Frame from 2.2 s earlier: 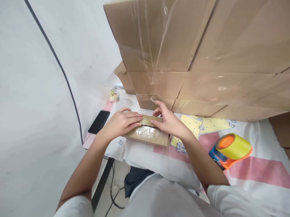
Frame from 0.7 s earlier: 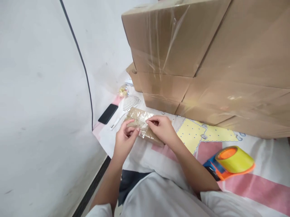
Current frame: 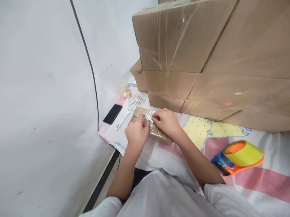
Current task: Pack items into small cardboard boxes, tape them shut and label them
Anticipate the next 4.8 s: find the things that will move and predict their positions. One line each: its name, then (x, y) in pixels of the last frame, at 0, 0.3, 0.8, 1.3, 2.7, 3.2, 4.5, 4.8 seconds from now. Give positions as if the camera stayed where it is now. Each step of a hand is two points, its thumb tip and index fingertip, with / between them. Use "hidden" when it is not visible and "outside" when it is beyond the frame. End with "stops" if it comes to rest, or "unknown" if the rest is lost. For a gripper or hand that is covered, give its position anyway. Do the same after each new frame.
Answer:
small taped cardboard box: (150, 125) (150, 124) (150, 122) (151, 123) (151, 124) (150, 125) (159, 122) (159, 122)
left hand: (147, 121)/(145, 118) (148, 121)/(146, 119) (148, 127)/(149, 124) (153, 135)/(154, 130) (153, 139)/(153, 127) (152, 140)/(153, 129) (182, 150)/(181, 149) (178, 151)/(177, 151)
right hand: (154, 117)/(153, 120) (154, 117)/(153, 120) (155, 114)/(158, 104) (154, 112)/(159, 118) (211, 136)/(209, 136) (200, 136)/(197, 135) (189, 149)/(188, 140) (184, 147)/(184, 148)

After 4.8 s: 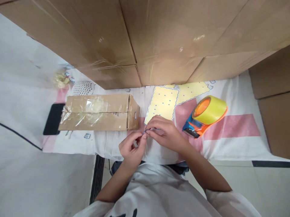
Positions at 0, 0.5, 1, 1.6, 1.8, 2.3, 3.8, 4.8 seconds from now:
small blue and white label sticker: (145, 132) (137, 116) (135, 116) (134, 115) (134, 115) stops
left hand: (145, 135)/(144, 136) (111, 120)/(105, 116) (76, 126)/(67, 122) (80, 125)/(67, 121) (81, 126)/(67, 122) (81, 126)/(65, 122) (81, 128)/(66, 124) (82, 128)/(67, 126)
right hand: (148, 130)/(147, 132) (142, 112)/(140, 116) (138, 116)/(138, 115) (139, 129)/(131, 117) (137, 132)/(133, 113) (138, 132)/(131, 117) (137, 133)/(131, 113) (136, 115)/(131, 114)

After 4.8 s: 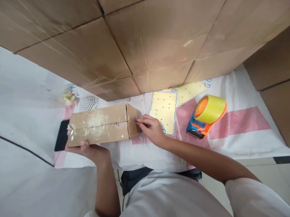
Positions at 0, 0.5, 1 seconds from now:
right hand: (138, 122)/(133, 122) (139, 122)/(136, 119) (134, 141)/(134, 107)

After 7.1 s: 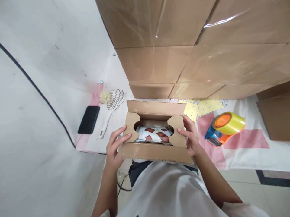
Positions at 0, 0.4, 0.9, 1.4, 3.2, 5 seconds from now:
small taped cardboard box: (156, 134) (155, 128) (154, 128) (154, 129) (147, 114) (147, 114)
orange and blue tape dispenser with yellow roll: (225, 128) (225, 128) (225, 128) (225, 128) (222, 132) (252, 138)
left hand: (127, 151)/(131, 135) (128, 130)/(123, 123) (104, 152)/(106, 152) (109, 143)/(107, 139) (172, 139)/(179, 132) (202, 153)/(200, 157)
right hand: (173, 147)/(175, 130) (188, 140)/(195, 109) (179, 138)/(176, 128) (180, 137)/(178, 131) (229, 131)/(212, 129) (260, 120)/(233, 123)

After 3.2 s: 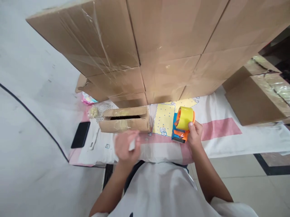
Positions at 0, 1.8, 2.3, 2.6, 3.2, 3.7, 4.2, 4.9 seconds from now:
orange and blue tape dispenser with yellow roll: (183, 124) (193, 126) (192, 116) stops
short strip of clear tape: hidden (175, 152) (161, 143) (158, 140) (145, 141) (143, 113) (139, 114) (141, 117)
left hand: (139, 137)/(140, 130) (175, 146)/(176, 151) (163, 138)/(161, 127) (158, 139)/(156, 128) (143, 140)/(144, 132) (133, 127)/(129, 112) (132, 128)/(129, 114) (133, 128)/(130, 115)
right hand: (190, 122)/(181, 123) (209, 109)/(195, 116) (203, 115)/(202, 117) (165, 130)/(166, 136) (152, 141)/(152, 148) (142, 112)/(147, 117) (139, 115)/(144, 117) (138, 113)/(147, 94)

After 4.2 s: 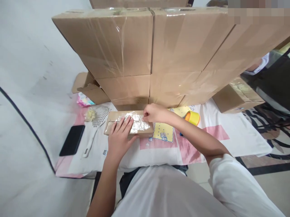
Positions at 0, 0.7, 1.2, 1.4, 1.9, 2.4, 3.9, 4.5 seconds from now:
left hand: (136, 133)/(134, 119) (136, 132)/(135, 119) (137, 132)/(134, 119) (135, 136)/(132, 125) (150, 148)/(154, 147) (165, 142)/(164, 140) (120, 118)/(118, 115) (121, 119)/(118, 116)
right hand: (145, 119)/(149, 122) (143, 118)/(152, 100) (157, 106)/(158, 110) (164, 129)/(163, 126) (166, 135)/(166, 135) (172, 135)/(168, 130) (155, 128)/(152, 125) (156, 130)/(150, 122)

